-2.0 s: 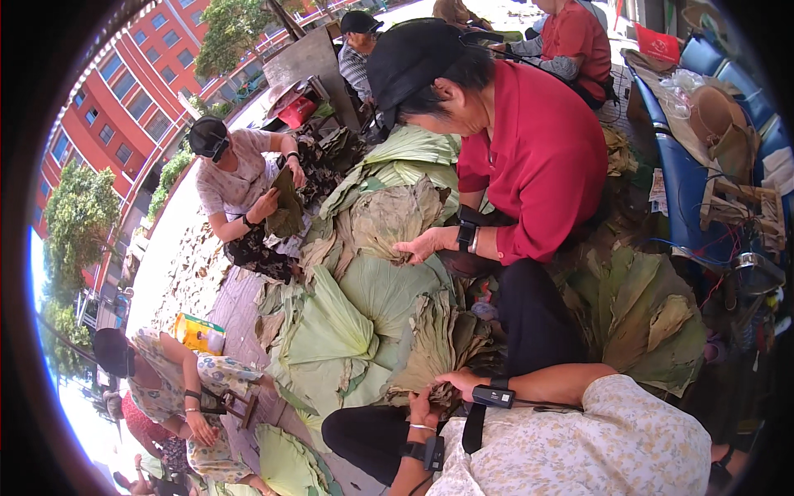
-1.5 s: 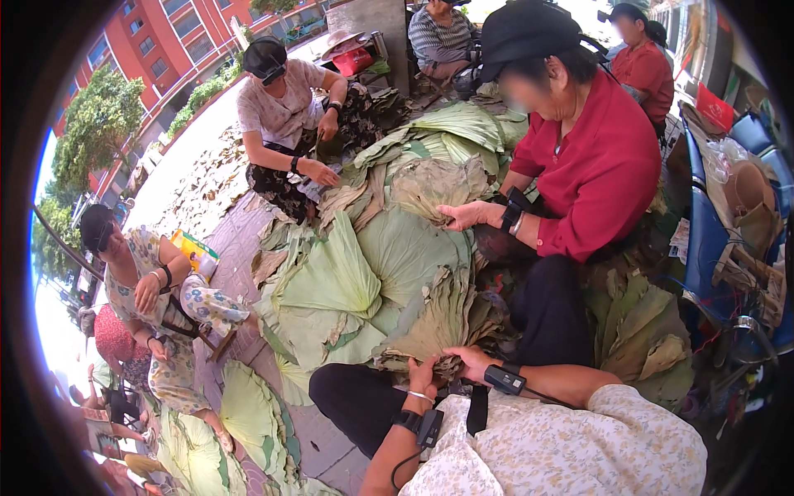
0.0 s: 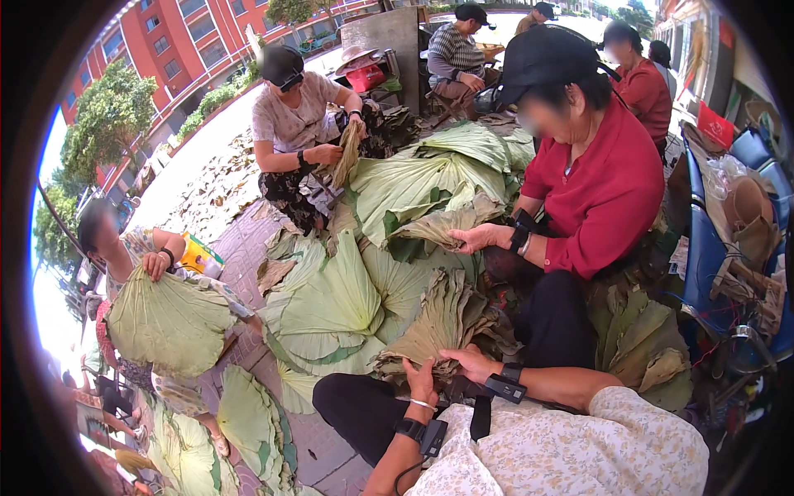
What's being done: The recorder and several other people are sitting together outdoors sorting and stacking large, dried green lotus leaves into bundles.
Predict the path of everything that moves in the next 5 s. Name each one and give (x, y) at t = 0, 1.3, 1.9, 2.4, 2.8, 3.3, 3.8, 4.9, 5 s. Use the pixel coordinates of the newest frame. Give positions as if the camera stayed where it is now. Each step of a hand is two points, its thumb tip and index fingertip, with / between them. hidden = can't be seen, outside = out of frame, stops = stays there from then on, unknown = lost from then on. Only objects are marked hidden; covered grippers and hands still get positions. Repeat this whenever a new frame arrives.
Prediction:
small bundle of dried brown lotus leaves: (447, 325) (424, 327) (432, 332) (439, 339) (439, 338) (441, 340) (416, 311) hidden hidden
left hand: (431, 362)/(413, 355) (404, 362)/(387, 359) (406, 362)/(390, 358) (408, 362)/(392, 359) (409, 363)/(392, 359) (411, 361)/(395, 359) (395, 365)/(373, 363) (436, 352)/(429, 345) (438, 352)/(432, 344)
right hand: (442, 355)/(441, 357) (440, 352)/(456, 357) (447, 359)/(457, 365) (449, 367)/(459, 372) (450, 369)/(459, 373) (451, 369)/(458, 374) (429, 334)/(442, 340) (460, 379)/(458, 376) (462, 380)/(459, 378)

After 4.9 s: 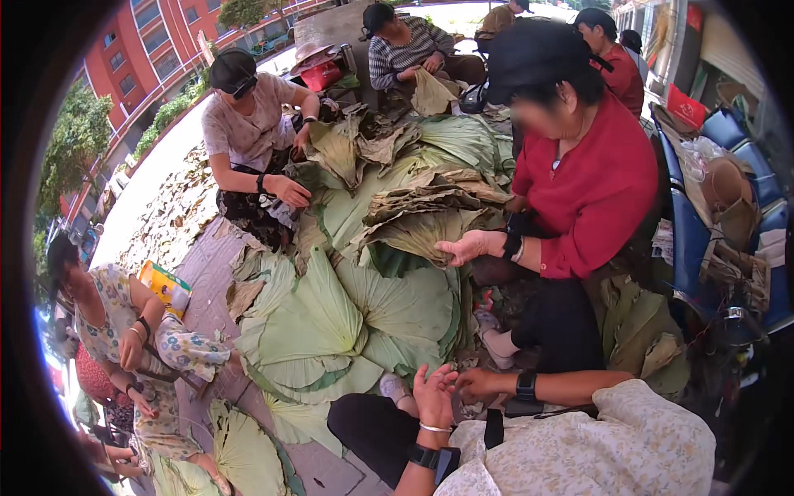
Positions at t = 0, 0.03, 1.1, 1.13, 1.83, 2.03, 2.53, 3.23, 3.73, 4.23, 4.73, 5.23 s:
large stack of folded green-brown lotus leaves: (643, 332) (643, 332) (643, 332) (643, 332) (643, 332) (643, 332) (646, 349) (632, 354) (629, 340) (648, 333) (658, 327) (695, 267)
left hand: (438, 374)/(427, 365) (440, 373)/(430, 364) (518, 319)/(509, 303) (532, 310)/(523, 292) (624, 366)/(627, 355) (629, 367)/(634, 353) (619, 362)/(622, 346) (616, 327)/(603, 321) (607, 339)/(596, 328) (646, 351)/(636, 336) (663, 350)/(651, 324) (692, 367)/(684, 310)
right hand: (463, 393)/(459, 389) (465, 393)/(461, 390) (625, 367)/(626, 363) (627, 376)/(628, 373) (566, 419)/(565, 421) (565, 412)/(564, 414) (562, 423)/(561, 424) (570, 400)/(568, 402) (563, 400)/(561, 402) (577, 401)/(576, 403) (600, 408)/(600, 410) (624, 413)/(624, 414)

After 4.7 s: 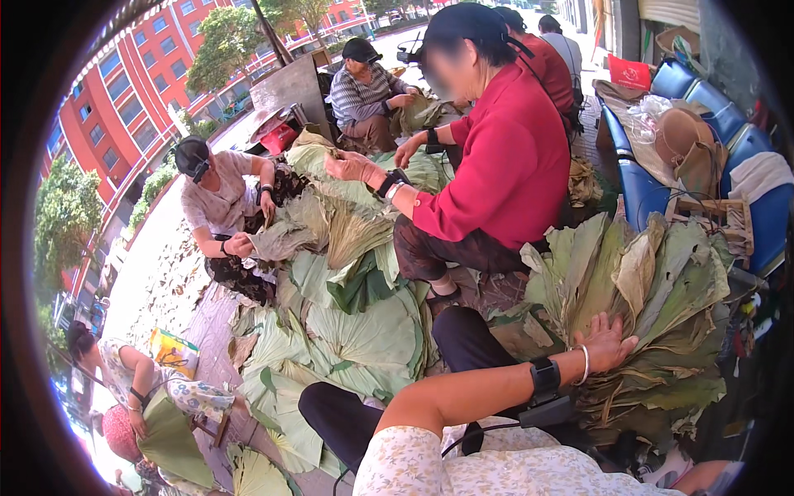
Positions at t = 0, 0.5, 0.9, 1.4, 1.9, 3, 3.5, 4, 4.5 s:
large stack of folded green-brown lotus leaves: (627, 316) (632, 231) (480, 198) (356, 329) (265, 189) (327, 302) (326, 303) (301, 261) (315, 188)
left hand: (631, 342)/(615, 315) (621, 376)/(596, 302) (364, 360)/(368, 309) (339, 412)/(345, 397) (237, 299)/(249, 278) (332, 362)/(338, 372) (323, 357)/(314, 377) (275, 268)/(276, 268) (263, 268)/(275, 266)
right hand: (594, 411)/(594, 413) (616, 414)/(617, 415) (563, 377)/(563, 376) (482, 402)/(483, 404) (354, 170)/(347, 174) (405, 300)/(421, 308) (388, 305)/(405, 317) (341, 255)/(336, 258) (356, 204)/(353, 209)

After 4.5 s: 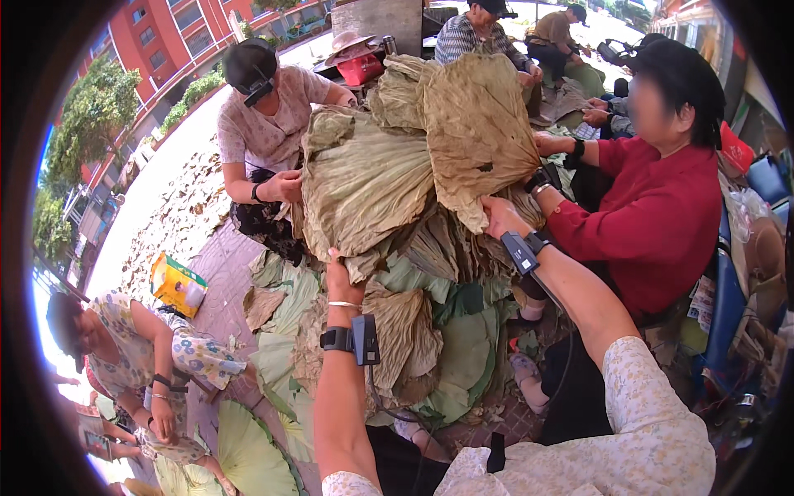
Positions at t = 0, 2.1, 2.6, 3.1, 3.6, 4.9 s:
large stack of folded green-brown lotus leaves: (409, 167) (344, 272) (366, 181) (405, 204) stops
tan fan-shaped dried lotus leaf: hidden hidden (346, 400) (346, 400) (344, 403) (308, 298)
left hand: (322, 261)/(336, 258) (271, 312)/(277, 299) (294, 296)/(283, 294) (326, 414)/(313, 417) (327, 398)/(312, 407) (339, 340)/(311, 325)
right hand: (464, 207)/(457, 211) (348, 304)/(340, 302) (441, 241)/(439, 229) (419, 370)/(425, 368) (379, 376)/(393, 374) (456, 274)/(468, 260)

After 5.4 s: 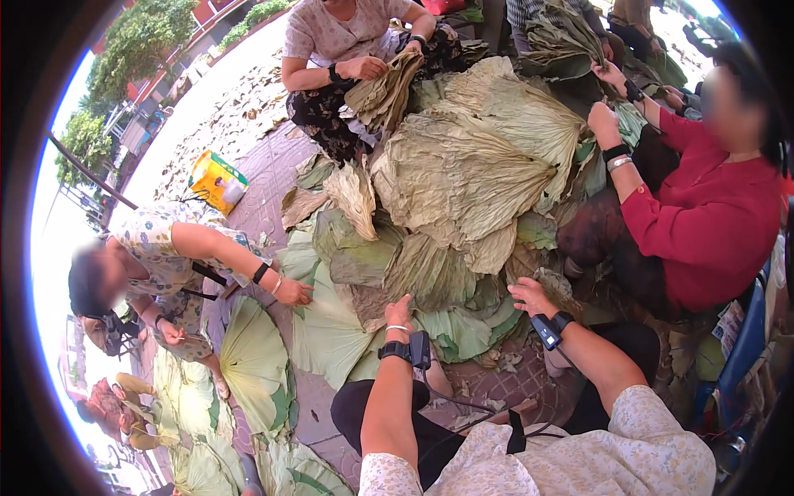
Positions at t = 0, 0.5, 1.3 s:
olive-green folded lotus leaf: (360, 257) (360, 257) (393, 204)
left hand: (413, 296)/(400, 300) (363, 280)/(349, 301) (402, 206)/(402, 203)
right hand: (508, 288)/(518, 281) (497, 311)/(504, 308) (486, 325)/(487, 323)

